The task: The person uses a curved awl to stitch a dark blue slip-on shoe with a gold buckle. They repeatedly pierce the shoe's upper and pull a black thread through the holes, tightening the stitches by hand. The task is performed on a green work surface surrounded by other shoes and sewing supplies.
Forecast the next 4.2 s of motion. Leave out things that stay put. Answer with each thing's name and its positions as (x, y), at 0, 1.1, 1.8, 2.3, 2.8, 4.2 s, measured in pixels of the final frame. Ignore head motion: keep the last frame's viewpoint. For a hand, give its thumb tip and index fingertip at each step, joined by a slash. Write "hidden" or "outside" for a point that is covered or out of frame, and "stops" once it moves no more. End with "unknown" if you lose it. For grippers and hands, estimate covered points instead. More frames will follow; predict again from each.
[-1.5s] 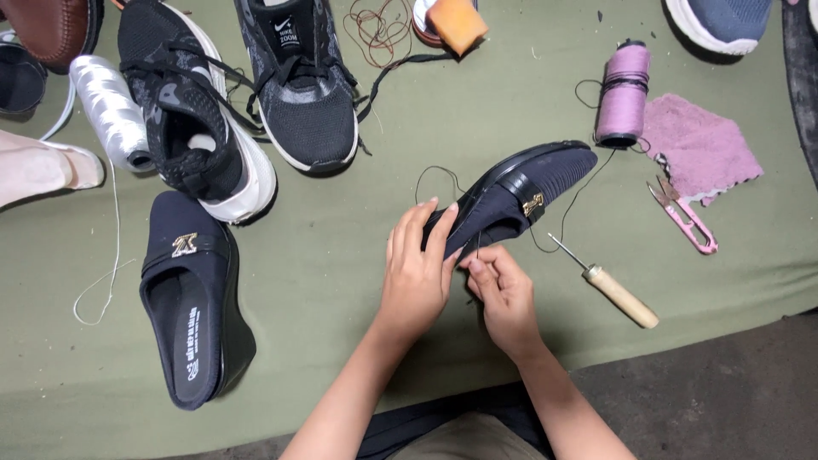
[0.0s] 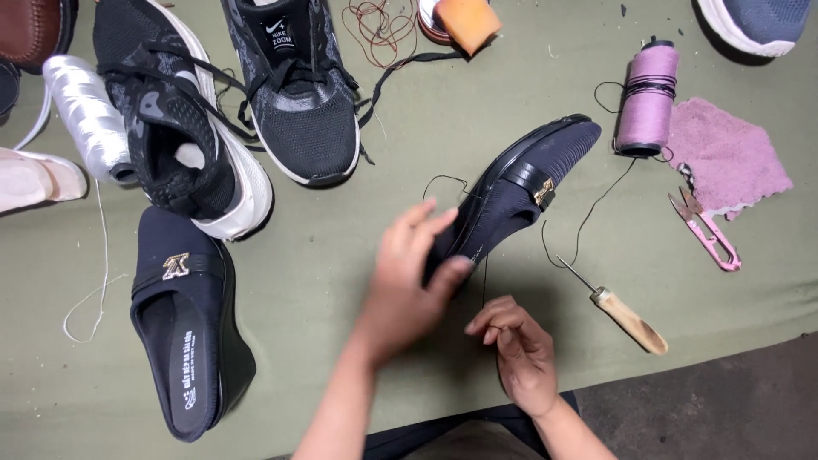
dark blue slip-on shoe with gold buckle: (509, 198) (492, 223) (492, 223) (486, 211) (485, 210) (504, 222)
black stitching thread: (486, 281) (460, 326) (451, 340) (444, 278) (457, 283) (464, 283)
left hand: (462, 262)/(453, 216) (410, 250)/(414, 274) (444, 230)/(439, 215) (430, 237)/(429, 254) (424, 244)/(429, 262) (443, 253)/(448, 258)
right hand: (507, 330)/(489, 344) (458, 345)/(446, 345) (512, 282)/(509, 259) (462, 261)/(472, 279) (473, 267)/(468, 285) (468, 290)/(457, 300)

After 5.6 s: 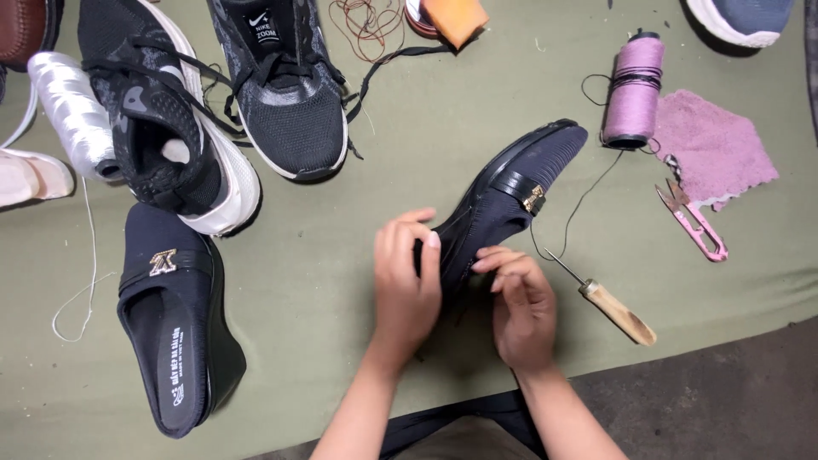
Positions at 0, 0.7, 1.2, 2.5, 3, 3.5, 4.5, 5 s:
dark blue slip-on shoe with gold buckle: (496, 204) (471, 188) (471, 190) (497, 196) (491, 220) (491, 220) (464, 177) (461, 179)
black stitching thread: (463, 262) (445, 276) (444, 268) (453, 246) (444, 322) (447, 361) (436, 219) (440, 211)
left hand: (428, 234)/(429, 250) (420, 192)/(420, 200) (415, 184)/(412, 204) (425, 239)/(438, 266) (404, 356)/(419, 380) (376, 379)/(380, 348) (420, 183)/(429, 168) (420, 170)/(416, 186)
right hand: (513, 270)/(496, 296) (448, 304)/(444, 325) (469, 308)/(450, 329) (477, 265)/(466, 293) (497, 353)/(487, 377) (538, 383)/(522, 379) (467, 224)/(448, 244) (465, 211)/(444, 232)

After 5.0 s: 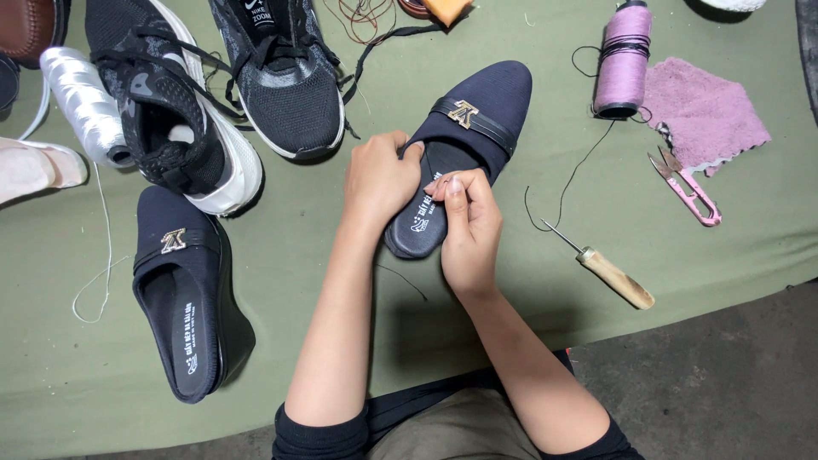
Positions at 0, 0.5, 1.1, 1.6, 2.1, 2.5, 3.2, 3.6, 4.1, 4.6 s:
dark blue slip-on shoe with gold buckle: (455, 153) (482, 178) (480, 177) (479, 178) (479, 178) (478, 177) (478, 168) (478, 169) (485, 166) (485, 166)
black stitching thread: (431, 176) (472, 232) (462, 212) (454, 207) (448, 204) (445, 206) (436, 198) (439, 193) stops
left hand: (415, 147)/(413, 164) (473, 210)/(437, 155) (445, 202)/(443, 206) (439, 198)/(439, 208) (441, 199)/(433, 220) (436, 200)/(439, 220) (422, 203)/(428, 215) (428, 192)/(432, 208) (441, 193)/(439, 212) (439, 189)/(443, 225)
right hand: (457, 178)/(438, 201) (490, 214)/(476, 224) (501, 220)/(482, 239) (499, 222)/(483, 244) (495, 220)/(480, 244) (503, 221)/(485, 242) (509, 220)/(491, 239) (511, 222)/(495, 241) (505, 221)/(486, 240) (473, 214)/(485, 222)

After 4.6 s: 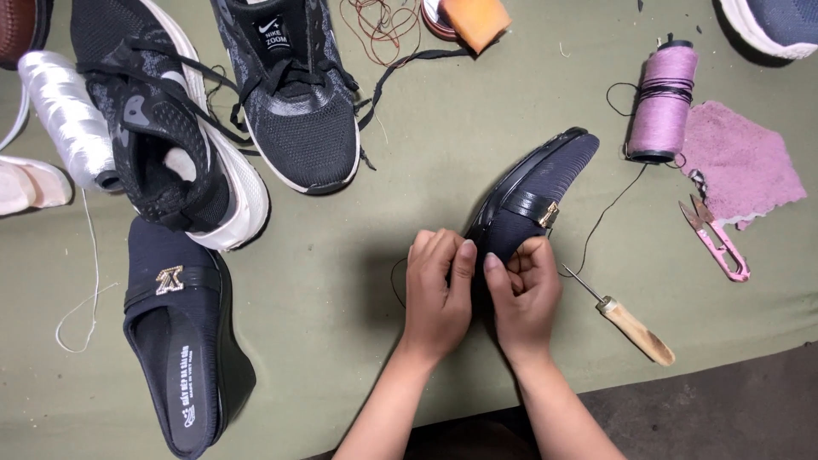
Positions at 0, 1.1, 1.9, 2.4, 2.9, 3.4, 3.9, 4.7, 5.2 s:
dark blue slip-on shoe with gold buckle: (518, 217) (520, 214) (507, 216) (507, 217) (507, 217) (511, 203) (505, 201) (513, 219) (469, 189)
black stitching thread: (473, 245) (481, 239) (471, 236) (468, 232) (458, 230) (457, 236) (450, 232) (382, 268) (453, 214)
left hand: (466, 239)/(467, 275) (468, 233)/(474, 261) (446, 219)/(458, 257) (439, 212)/(459, 245) (432, 225)/(450, 256) (438, 220)/(460, 252) (428, 215)/(446, 245) (494, 266)/(475, 222) (421, 202)/(429, 207)
right hand: (494, 255)/(506, 263) (477, 248)/(497, 243) (522, 241)/(516, 263) (494, 243)/(505, 277) (497, 249)/(502, 242) (484, 232)/(503, 241) (479, 231)/(503, 235) (551, 277)/(530, 283) (519, 216)/(495, 235)

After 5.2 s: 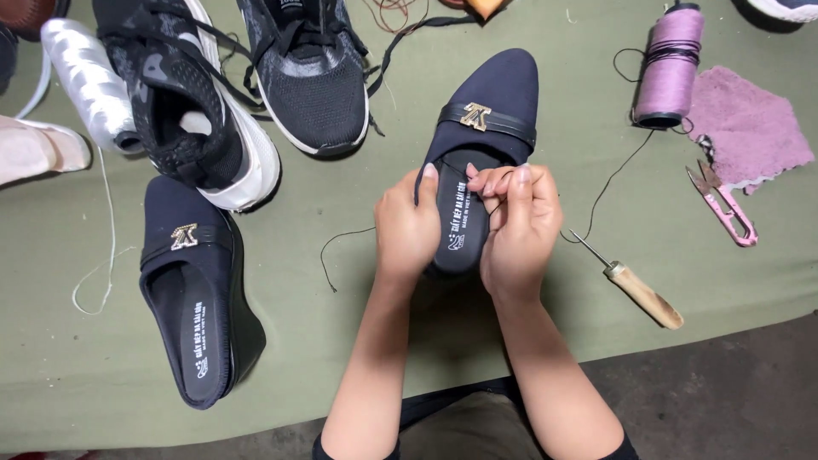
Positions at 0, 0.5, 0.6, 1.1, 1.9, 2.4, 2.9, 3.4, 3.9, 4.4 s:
dark blue slip-on shoe with gold buckle: (476, 156) (476, 153) (483, 156) (514, 177) (528, 186) (537, 176) stops
black stitching thread: (460, 172) (423, 162) (431, 173) (508, 213) (508, 245) (519, 229) (508, 221) (507, 226) (505, 234) (503, 253)
left hand: (428, 168)/(436, 177) (428, 166)/(438, 173) (436, 170)/(444, 174) (478, 208)/(470, 188) (498, 321)/(498, 305) (534, 241)/(530, 164) (539, 241)/(533, 164) (540, 242)/(533, 168) (540, 241)/(532, 166) (537, 246)/(526, 165)
right hand: (525, 172)/(501, 192) (524, 168)/(498, 195) (533, 177)/(506, 201) (588, 197)/(566, 216) (512, 256)/(505, 272) (564, 256)/(542, 266) (557, 268)/(539, 274) (542, 284)/(525, 282) (543, 286)/(531, 282) (485, 308)/(477, 316)

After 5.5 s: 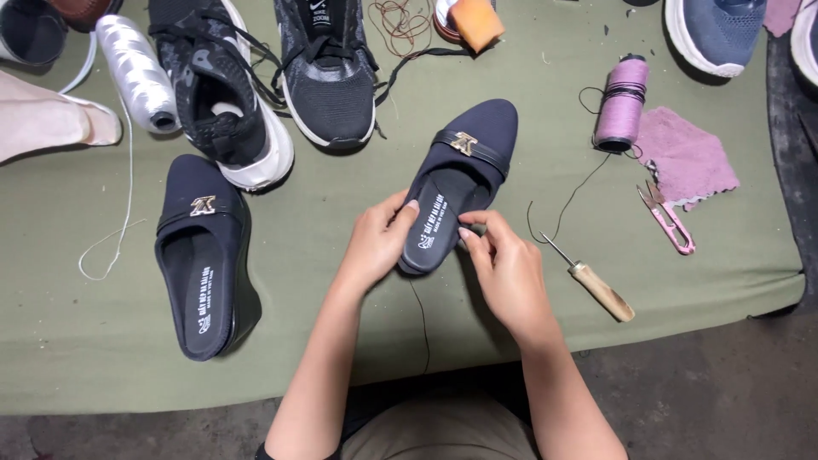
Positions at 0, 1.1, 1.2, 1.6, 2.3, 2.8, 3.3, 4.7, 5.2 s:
dark blue slip-on shoe with gold buckle: (456, 183) (480, 206) (477, 208) (478, 213) (478, 203) (477, 197) (480, 206) (471, 217) (470, 224)
black stitching thread: (423, 319) (423, 319) (423, 319) (423, 319) (423, 319) (423, 319) (423, 319) (423, 319) (359, 292)
left hand: (423, 203)/(427, 190) (437, 258)/(439, 226) (435, 257)/(446, 228) (439, 259)/(453, 235) (421, 259)/(445, 228) (439, 232)/(437, 217) (445, 234)/(437, 223) (360, 309)/(360, 301) (384, 299)/(366, 274)
right hand: (467, 234)/(462, 225) (475, 234)/(480, 195) (479, 239)/(487, 199) (490, 239)/(516, 203) (508, 222)/(509, 192) (506, 209)/(494, 187) (502, 217)/(493, 186) (442, 287)/(458, 247) (424, 319)/(439, 270)

